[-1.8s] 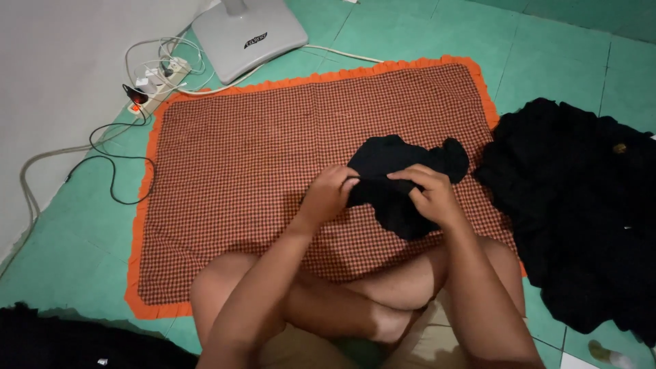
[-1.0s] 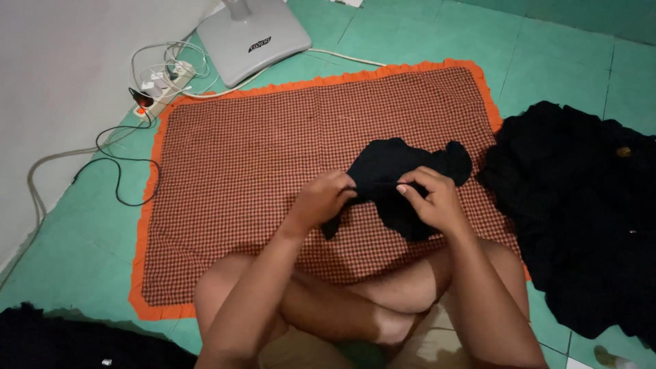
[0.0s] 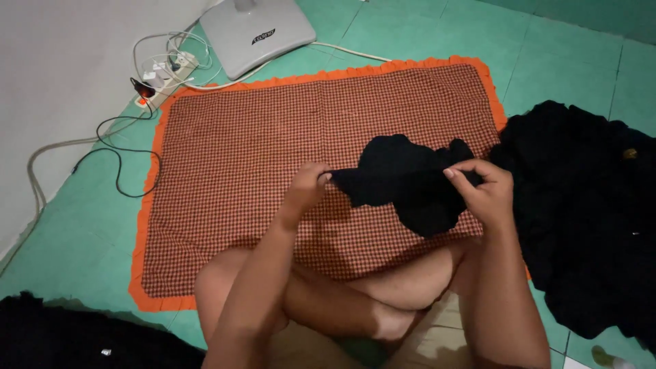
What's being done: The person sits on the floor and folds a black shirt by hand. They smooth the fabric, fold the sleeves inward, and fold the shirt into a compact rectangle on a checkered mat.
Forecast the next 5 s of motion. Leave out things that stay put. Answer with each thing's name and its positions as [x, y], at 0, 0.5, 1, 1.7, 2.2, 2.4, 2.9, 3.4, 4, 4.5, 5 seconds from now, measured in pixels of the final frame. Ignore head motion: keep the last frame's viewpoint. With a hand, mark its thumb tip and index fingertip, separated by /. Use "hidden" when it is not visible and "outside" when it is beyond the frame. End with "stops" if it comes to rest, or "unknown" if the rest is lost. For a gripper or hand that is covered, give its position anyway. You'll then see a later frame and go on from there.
black T-shirt: [408, 182] [407, 181] [407, 181] [406, 181] [403, 178] [399, 179] [400, 177] [405, 173] [403, 177] [395, 181] [394, 180]
left hand: [332, 175]/[333, 173] [320, 162]/[323, 157] [318, 161]/[321, 157] [318, 162]/[317, 152] [319, 167]/[316, 153] [304, 168]/[304, 152] [293, 180]/[295, 176] [363, 195]/[366, 193] [322, 168]/[327, 167] [303, 167]/[309, 165] [316, 178]/[314, 179]
right hand: [446, 170]/[449, 167] [440, 170]/[442, 167] [438, 170]/[441, 167] [438, 170]/[441, 167] [430, 170]/[429, 166] [412, 178]/[414, 172] [387, 185]/[384, 182] [370, 197]/[368, 193] [417, 199]/[420, 189] [422, 198]/[411, 190] [420, 182]/[415, 187]

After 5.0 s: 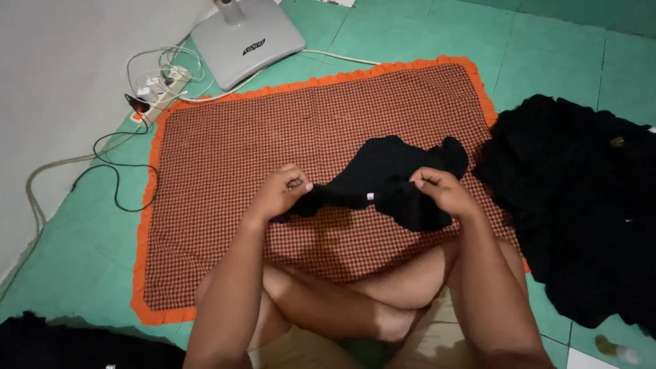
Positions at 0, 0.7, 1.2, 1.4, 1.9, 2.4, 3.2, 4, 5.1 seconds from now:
black T-shirt: [390, 182] [391, 181] [390, 180] [389, 180] [387, 183] [397, 187] [394, 184] [410, 181] [405, 160]
left hand: [312, 184]/[310, 185] [329, 195]/[328, 196] [334, 196]/[334, 189] [334, 185]/[336, 180] [319, 179]/[315, 179] [309, 193]/[297, 181] [291, 150]/[296, 145] [341, 115]/[343, 112] [329, 110]/[346, 95]
right hand: [416, 183]/[411, 188] [410, 214]/[411, 200] [413, 185]/[411, 181] [417, 181]/[419, 181] [419, 208]/[425, 194] [439, 233]/[444, 222] [467, 175]/[476, 163] [464, 196]/[468, 202] [381, 204]/[381, 200]

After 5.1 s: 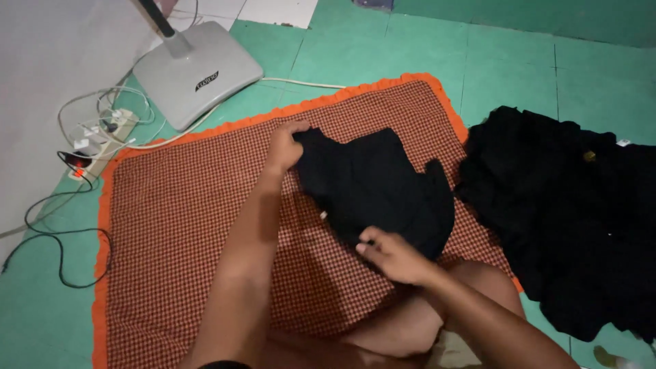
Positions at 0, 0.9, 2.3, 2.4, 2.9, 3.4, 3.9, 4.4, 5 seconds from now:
black T-shirt: [381, 193] [323, 200] [296, 203] [292, 202] [290, 205] [291, 204] [300, 208] [306, 210] [292, 215]
left hand: [294, 145]/[310, 127] [243, 148]/[250, 123] [208, 217]/[199, 222] [202, 218]/[196, 222] [189, 216]/[189, 219] [192, 217]/[197, 222] [201, 219]/[192, 224] [196, 218]/[203, 221] [185, 208]/[189, 203]
right hand: [363, 248]/[363, 242] [254, 264]/[262, 265] [205, 200]/[197, 195] [197, 195]/[188, 192] [202, 191]/[200, 188] [182, 176]/[195, 175] [211, 283]/[223, 270] [231, 291]/[235, 281] [183, 309]/[189, 290]

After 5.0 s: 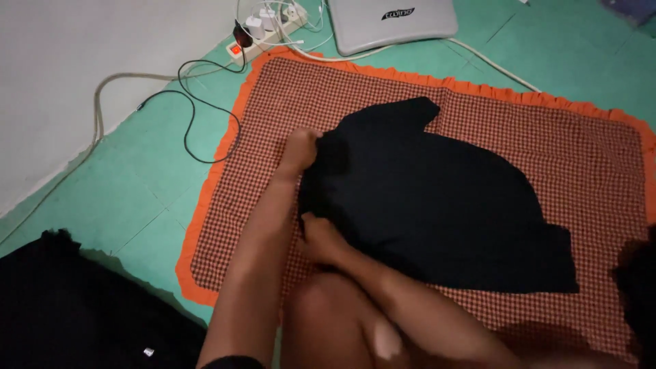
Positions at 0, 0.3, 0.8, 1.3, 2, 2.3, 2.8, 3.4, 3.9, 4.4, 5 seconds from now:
black T-shirt: [430, 203] [428, 198] [419, 199] [422, 206] [426, 214] [425, 214] [423, 210] [418, 211] [416, 205] [418, 204] [426, 205]
left hand: [317, 137]/[321, 133] [318, 139]/[322, 129] [307, 137]/[308, 129] [304, 229]/[294, 230] [299, 219]/[299, 221] [286, 225]/[293, 228] [300, 235]/[294, 234] [295, 223]/[292, 231] [288, 222]/[282, 226] [327, 158]/[313, 144] [318, 127]/[309, 128]
right hand: [295, 238]/[301, 222] [283, 221]/[284, 200] [293, 246]/[284, 230] [352, 262]/[356, 260] [360, 299]/[361, 293] [376, 296]/[376, 286] [492, 278]/[493, 243] [555, 274]/[559, 272] [538, 277]/[548, 257] [527, 201]/[537, 198] [541, 184]/[541, 181]

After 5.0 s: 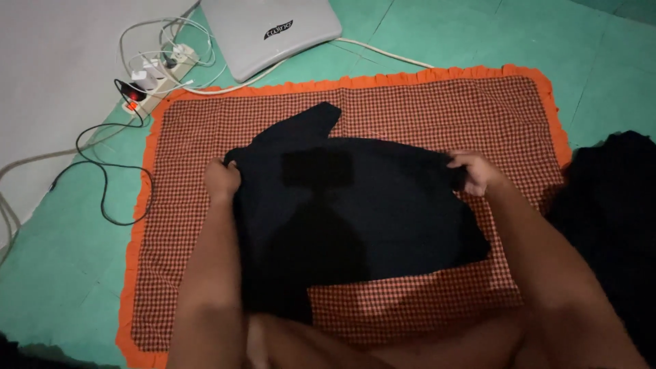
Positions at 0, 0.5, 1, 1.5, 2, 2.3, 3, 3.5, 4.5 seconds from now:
black T-shirt: [348, 210] [348, 212] [350, 212] [350, 212] [354, 200] [354, 197] [341, 209] [347, 208] [345, 217]
left hand: [231, 162]/[225, 164] [233, 166]/[226, 169] [231, 159]/[225, 159] [280, 131]/[272, 115] [266, 101]/[261, 99] [272, 102]/[257, 91] [232, 251]/[202, 246] [221, 270]/[221, 284] [219, 270]/[211, 275]
right hand: [441, 164]/[441, 161] [426, 173]/[428, 160] [456, 148]/[462, 122] [461, 149]/[461, 131] [467, 139]/[465, 108] [452, 143]/[466, 106] [450, 255]/[470, 243] [476, 233]/[485, 229] [476, 280]/[478, 260]

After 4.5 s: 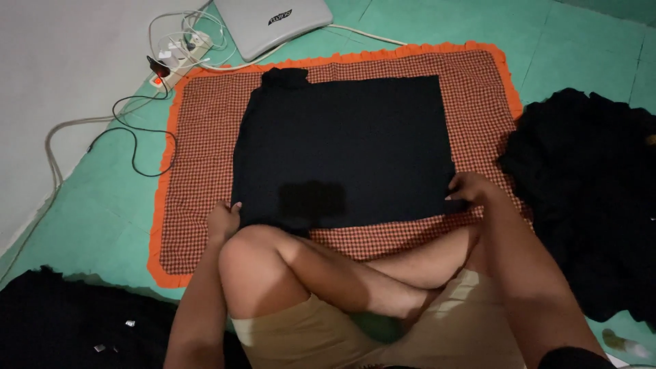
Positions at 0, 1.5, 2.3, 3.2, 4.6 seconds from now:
left hand: [239, 203]/[231, 210] [250, 211]/[243, 214] [273, 175]/[252, 171] [415, 228]/[419, 217] [434, 91]/[430, 85]
right hand: [447, 202]/[449, 189] [456, 210]/[445, 199] [457, 228]/[452, 222] [450, 172]/[457, 174] [446, 197]/[441, 194]

